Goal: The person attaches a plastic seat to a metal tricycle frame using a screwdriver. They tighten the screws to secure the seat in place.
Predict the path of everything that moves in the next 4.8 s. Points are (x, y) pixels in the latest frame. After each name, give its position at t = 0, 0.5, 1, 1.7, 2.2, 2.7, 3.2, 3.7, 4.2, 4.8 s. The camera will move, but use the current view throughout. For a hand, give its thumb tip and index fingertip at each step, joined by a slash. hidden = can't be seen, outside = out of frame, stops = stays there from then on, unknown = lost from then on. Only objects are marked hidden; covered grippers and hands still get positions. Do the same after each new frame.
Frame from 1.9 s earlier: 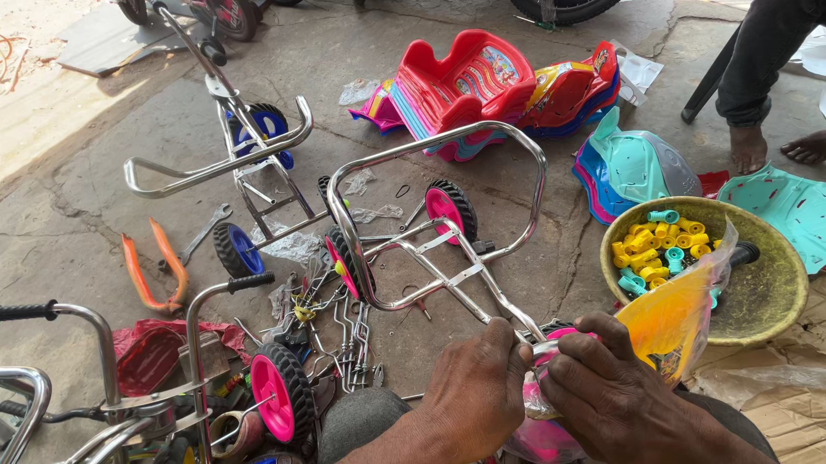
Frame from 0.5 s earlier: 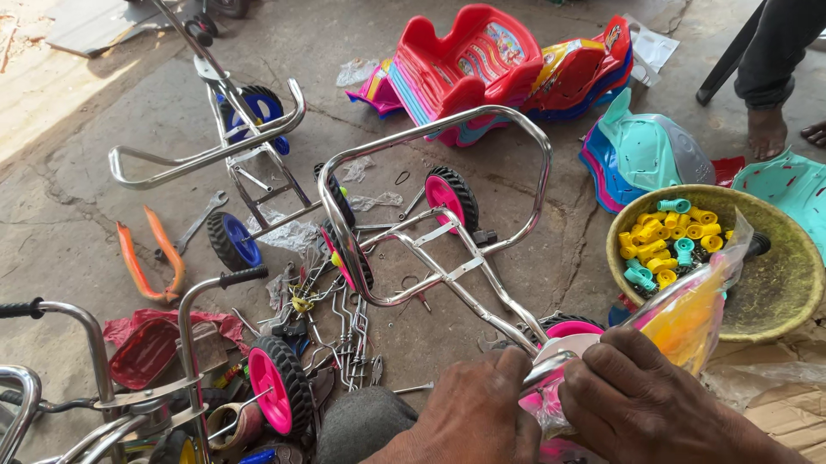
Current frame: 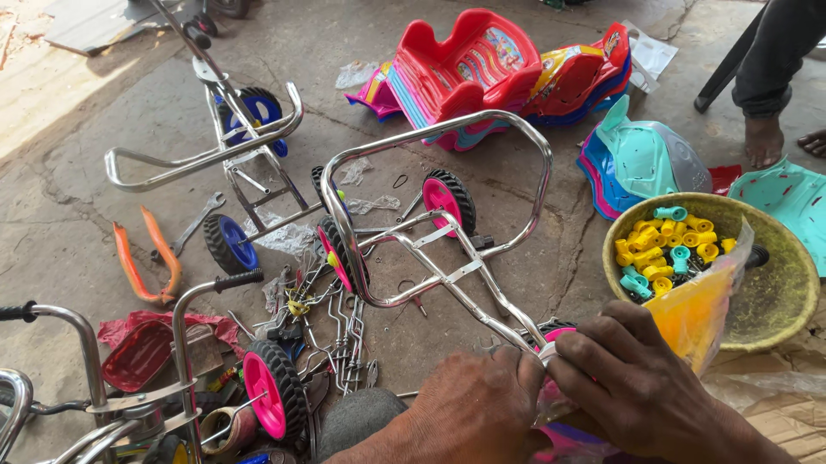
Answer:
pink and yellow plastic panel in clear wrap: (671, 338) (671, 335) (673, 331) (666, 338) (677, 332) (632, 353) (623, 364) (629, 353) (634, 346) (651, 346)
chrome tricycle frame with pink wheels: (463, 269) (473, 270) (468, 270) (466, 280) (471, 271) (453, 282) (459, 287) (463, 278) (470, 275) (484, 269)
left hand: (536, 447)/(521, 376) (510, 392)/(518, 359) (528, 426)/(515, 372) (548, 444)/(526, 377) (516, 408)/(516, 369) (530, 435)/(539, 393) (522, 437)/(531, 400) (516, 424)/(536, 404) (546, 441)/(536, 411) (544, 366)/(550, 349)
right hand: (557, 411)/(556, 363) (584, 414)/(567, 380) (590, 416)/(580, 385) (554, 402)/(554, 364) (577, 417)/(564, 369) (592, 444)/(595, 426) (549, 446)/(571, 420) (547, 432)/(560, 415) (550, 438)/(569, 416) (559, 372)/(578, 360)

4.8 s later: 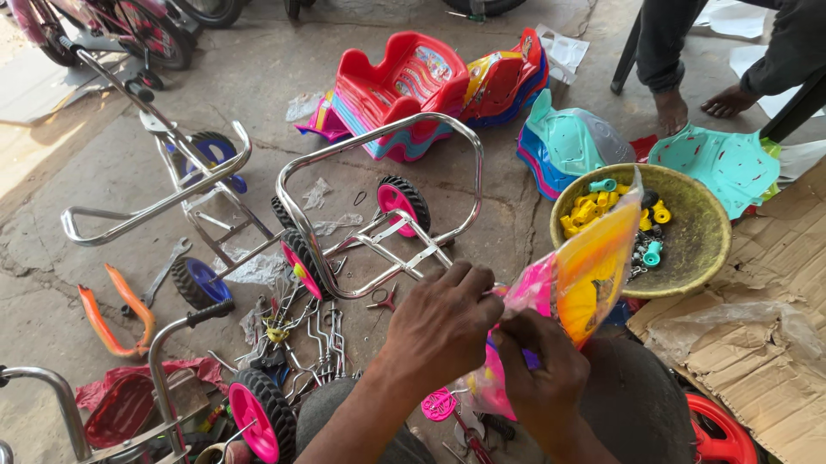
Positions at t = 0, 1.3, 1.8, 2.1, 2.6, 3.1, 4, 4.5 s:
pink and yellow plastic panel in clear wrap: (568, 294) (499, 271) (480, 263) (473, 266) (476, 268) (481, 260) (475, 266) (480, 276)
chrome tricycle frame with pink wheels: (419, 256) (384, 262) (377, 259) stops
left hand: (484, 331)/(487, 315) (469, 378)/(461, 342) (469, 367)/(453, 344) (437, 377)/(447, 360) (441, 383)/(451, 367) (468, 369)/(471, 353) (457, 375)/(444, 352) (440, 411)/(438, 407)
right hand: (502, 336)/(515, 321) (482, 366)/(488, 339) (485, 369)/(495, 338) (477, 370)/(482, 361) (481, 364)/(480, 340) (482, 361)/(485, 344) (496, 344)/(493, 339) (536, 386)/(517, 381)

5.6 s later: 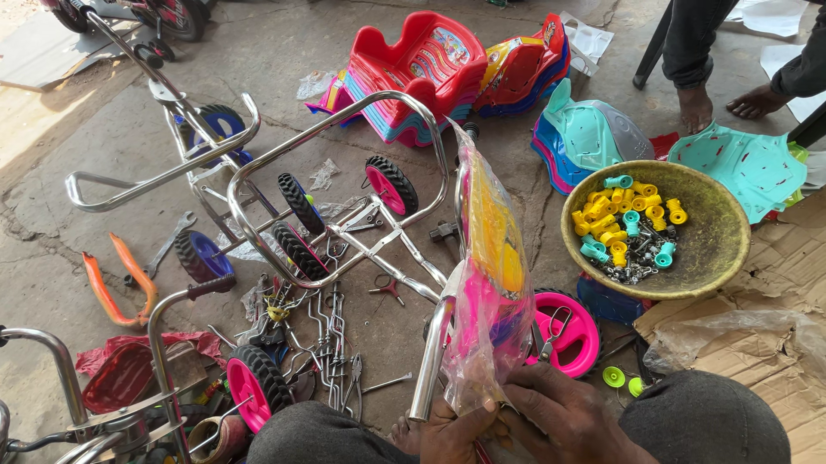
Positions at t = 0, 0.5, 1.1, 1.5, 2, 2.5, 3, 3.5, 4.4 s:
pink and yellow plastic panel in clear wrap: (490, 271) (484, 268) (479, 240) (484, 236) (486, 235) (486, 229) (485, 231) (484, 230) (487, 267)
chrome tricycle frame with pink wheels: (385, 241) (385, 241) (370, 243) (364, 241) (362, 241) (357, 237) (356, 236) (358, 235) (376, 244)
small metal screw: hidden (388, 384) (434, 340) (440, 339) (443, 341) (437, 342) (446, 341) (438, 332) (444, 353)
left hand: (492, 404)/(495, 395) (366, 387)/(377, 387) (416, 336)/(421, 337) (421, 335)/(430, 334) (421, 343)/(432, 339) (413, 344)/(431, 339) (424, 341)/(438, 334) (431, 334)/(436, 327) (435, 372)/(416, 339)
right hand: (500, 411)/(506, 387) (521, 404)/(526, 385) (477, 363)/(471, 355) (485, 362)/(481, 353) (487, 367)/(486, 356) (499, 368)/(499, 354) (493, 382)/(494, 359) (487, 367)/(487, 361) (477, 398)/(473, 386)

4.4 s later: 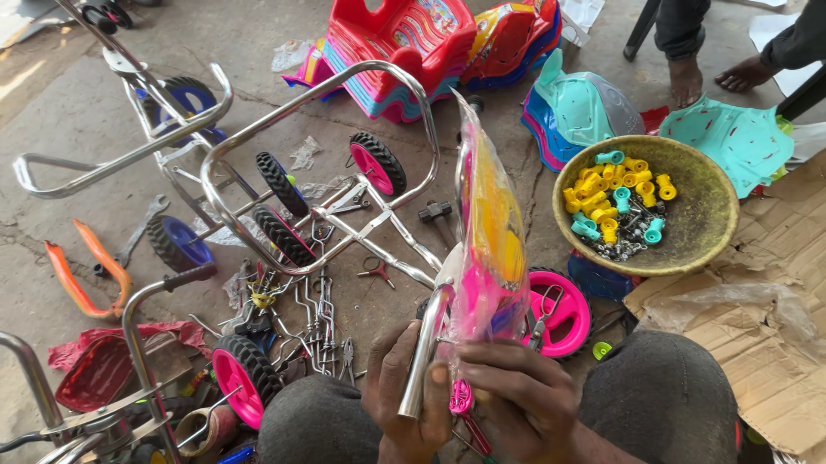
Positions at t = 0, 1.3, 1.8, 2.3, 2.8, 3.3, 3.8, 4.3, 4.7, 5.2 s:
pink and yellow plastic panel in clear wrap: (490, 251) (512, 261) (501, 274) (478, 262) (496, 254) (502, 264) (523, 273) (549, 281) (542, 307) (550, 310)
chrome tricycle frame with pink wheels: (372, 226) (384, 220) (382, 224) (367, 226) (381, 231) (383, 222) (394, 235) (403, 243) stops
left hand: (436, 360)/(415, 326) (402, 317)/(417, 287) (395, 325)/(411, 295) (422, 371)/(408, 315) (414, 348)/(411, 326) (461, 345)/(394, 307) (403, 313)/(409, 300) (412, 272)/(410, 296) (443, 295)/(432, 300) (445, 304)/(434, 307)
right hand: (479, 386)/(475, 374) (461, 312)/(474, 291) (474, 315)/(457, 285) (489, 352)/(475, 307) (485, 328)/(460, 307) (460, 287)/(461, 266) (467, 318)/(474, 278) (457, 339)/(446, 328) (467, 344)/(450, 272) (497, 312)/(494, 300)

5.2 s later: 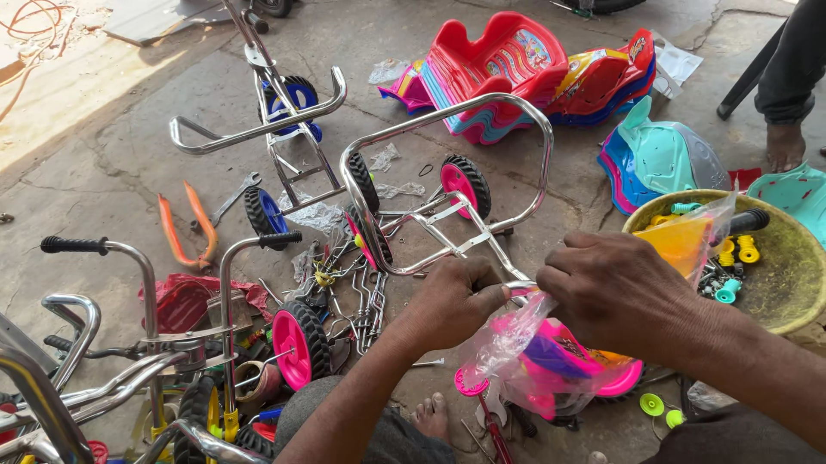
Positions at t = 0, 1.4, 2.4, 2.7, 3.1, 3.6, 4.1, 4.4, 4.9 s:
pink and yellow plastic panel in clear wrap: (607, 316) (590, 318) (599, 311) (626, 301) (631, 285) (613, 288) (626, 265) (636, 251) (613, 266)
chrome tricycle frame with pink wheels: (472, 241) (469, 244) (478, 234) (478, 224) (478, 223) (442, 243) (462, 209) stops
red-handled screwdriver: (494, 430) (494, 430) (494, 430) (494, 430) (494, 430) outside (461, 393) (493, 401) (493, 401)
left hand: (506, 293)/(494, 297) (486, 314)/(470, 309) (521, 324)/(483, 305) (527, 284)/(507, 257) (549, 279)/(517, 252) (567, 277)/(538, 255) (552, 265)/(525, 240) (539, 260)/(515, 234) (531, 234)/(516, 231)
right hand: (558, 304)/(558, 292) (504, 293)/(553, 287) (514, 262)/(564, 273) (563, 269)/(578, 234) (570, 449)/(566, 439) (460, 411)/(454, 406) (458, 439)/(454, 446) (563, 266)/(549, 240) (564, 244)/(584, 218)

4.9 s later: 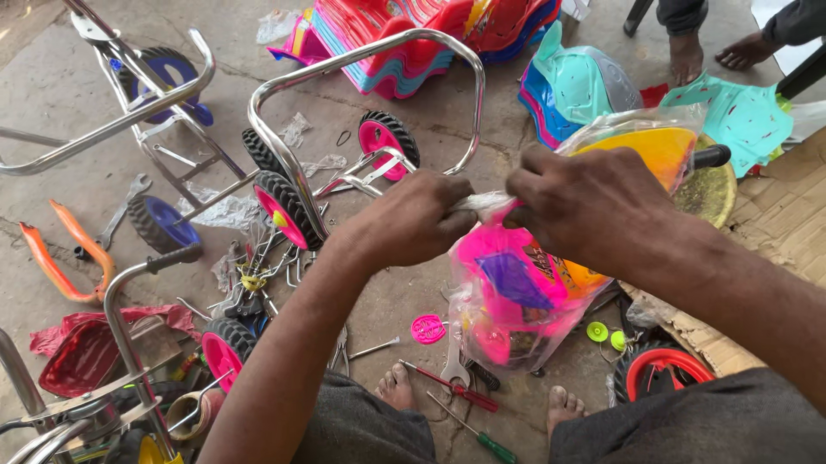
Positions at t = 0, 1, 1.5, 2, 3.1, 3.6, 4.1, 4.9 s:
pink and yellow plastic panel in clear wrap: (568, 238) (569, 250) (570, 247) (558, 244) (562, 258) (573, 263) (558, 258) (542, 262)
chrome tricycle frame with pink wheels: (394, 193) (419, 204) (423, 201) (416, 197) (412, 193) (409, 202) (398, 206) (379, 207)
left hand: (476, 216)/(460, 212) (499, 274)/(464, 225) (493, 250)/(454, 229) (468, 253)/(432, 234) (482, 279)/(445, 231) (476, 275)/(452, 237) (481, 284)/(439, 253) (450, 309)/(445, 267)
right hand: (513, 221)/(531, 187) (509, 224)/(544, 209) (489, 222)/(517, 205) (558, 210)/(584, 141) (478, 250)/(519, 215) (516, 259)/(521, 244) (501, 271)/(493, 252) (483, 279)/(502, 242)

